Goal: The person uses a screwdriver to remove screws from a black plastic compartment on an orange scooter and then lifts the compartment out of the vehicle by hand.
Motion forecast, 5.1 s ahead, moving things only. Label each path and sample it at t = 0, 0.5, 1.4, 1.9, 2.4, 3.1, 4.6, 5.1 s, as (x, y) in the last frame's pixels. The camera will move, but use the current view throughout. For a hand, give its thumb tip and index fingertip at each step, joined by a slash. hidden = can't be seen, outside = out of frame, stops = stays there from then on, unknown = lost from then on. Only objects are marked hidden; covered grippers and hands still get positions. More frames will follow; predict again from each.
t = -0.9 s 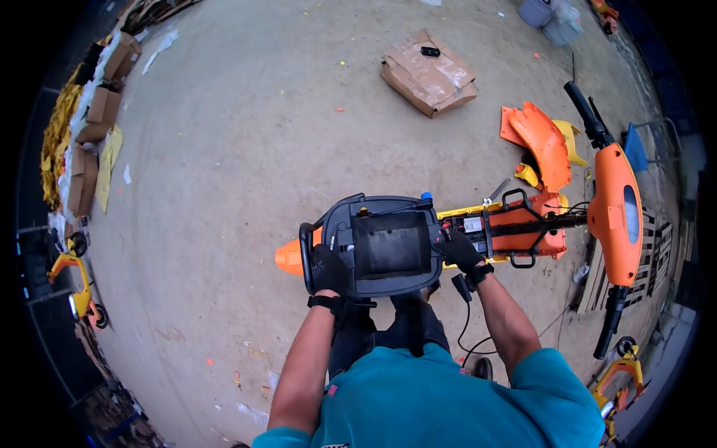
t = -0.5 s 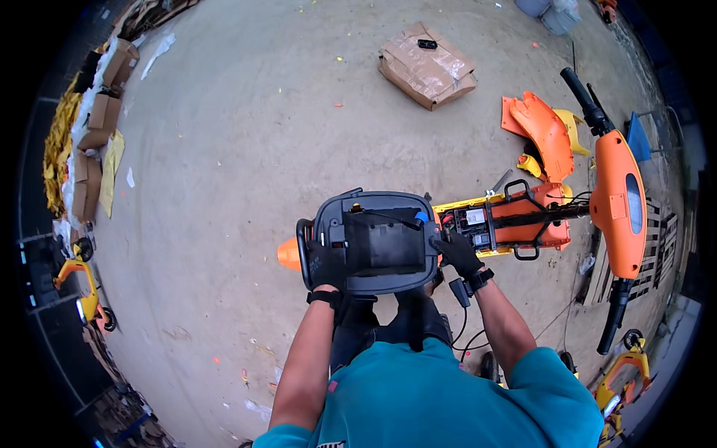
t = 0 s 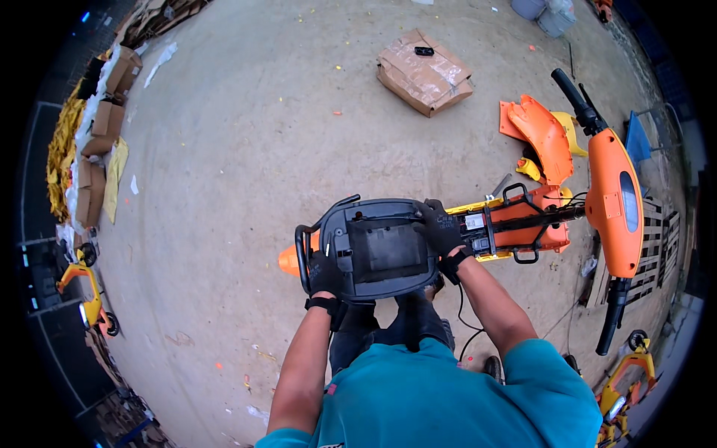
blue connector with black cable: (418, 215) (374, 235) (361, 223) (364, 222) (366, 223) (364, 223) (402, 192) (402, 192)
left hand: (328, 261)/(324, 256) (329, 261)/(324, 255) (332, 262)/(326, 257) (335, 261)/(328, 255) (337, 264)/(327, 257) (335, 264)/(324, 259) (330, 261)/(327, 256) (329, 250)/(323, 235)
right hand: (418, 224)/(420, 207) (371, 242)/(374, 239) (358, 228)/(362, 228) (358, 224)/(364, 227) (363, 223)/(362, 226) (361, 221)/(362, 227) (435, 214)/(437, 210) (431, 242)/(429, 240)

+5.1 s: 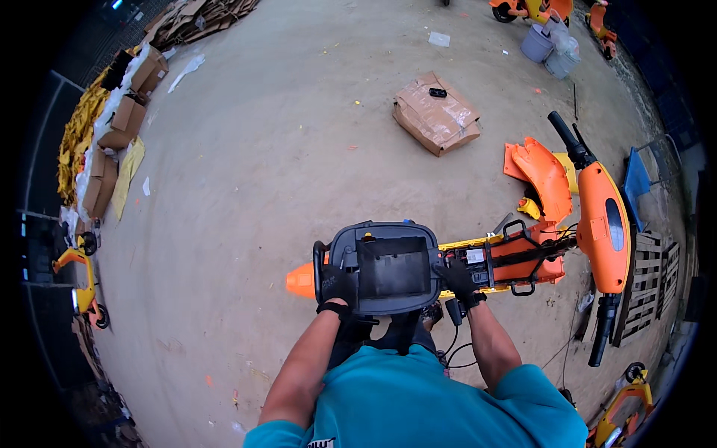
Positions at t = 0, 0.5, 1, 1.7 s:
black plastic storage compartment: (384, 267) (396, 255) (419, 233) (482, 381)
screwdriver: (334, 265) (327, 251) (321, 193) (293, 272)
left hand: (340, 269)/(335, 255) (334, 253)/(332, 253) (325, 214)/(335, 213) (288, 278)/(297, 278)
right hand: (435, 266)/(433, 266) (457, 256)/(457, 256) (498, 264)/(499, 235) (492, 411)/(485, 412)

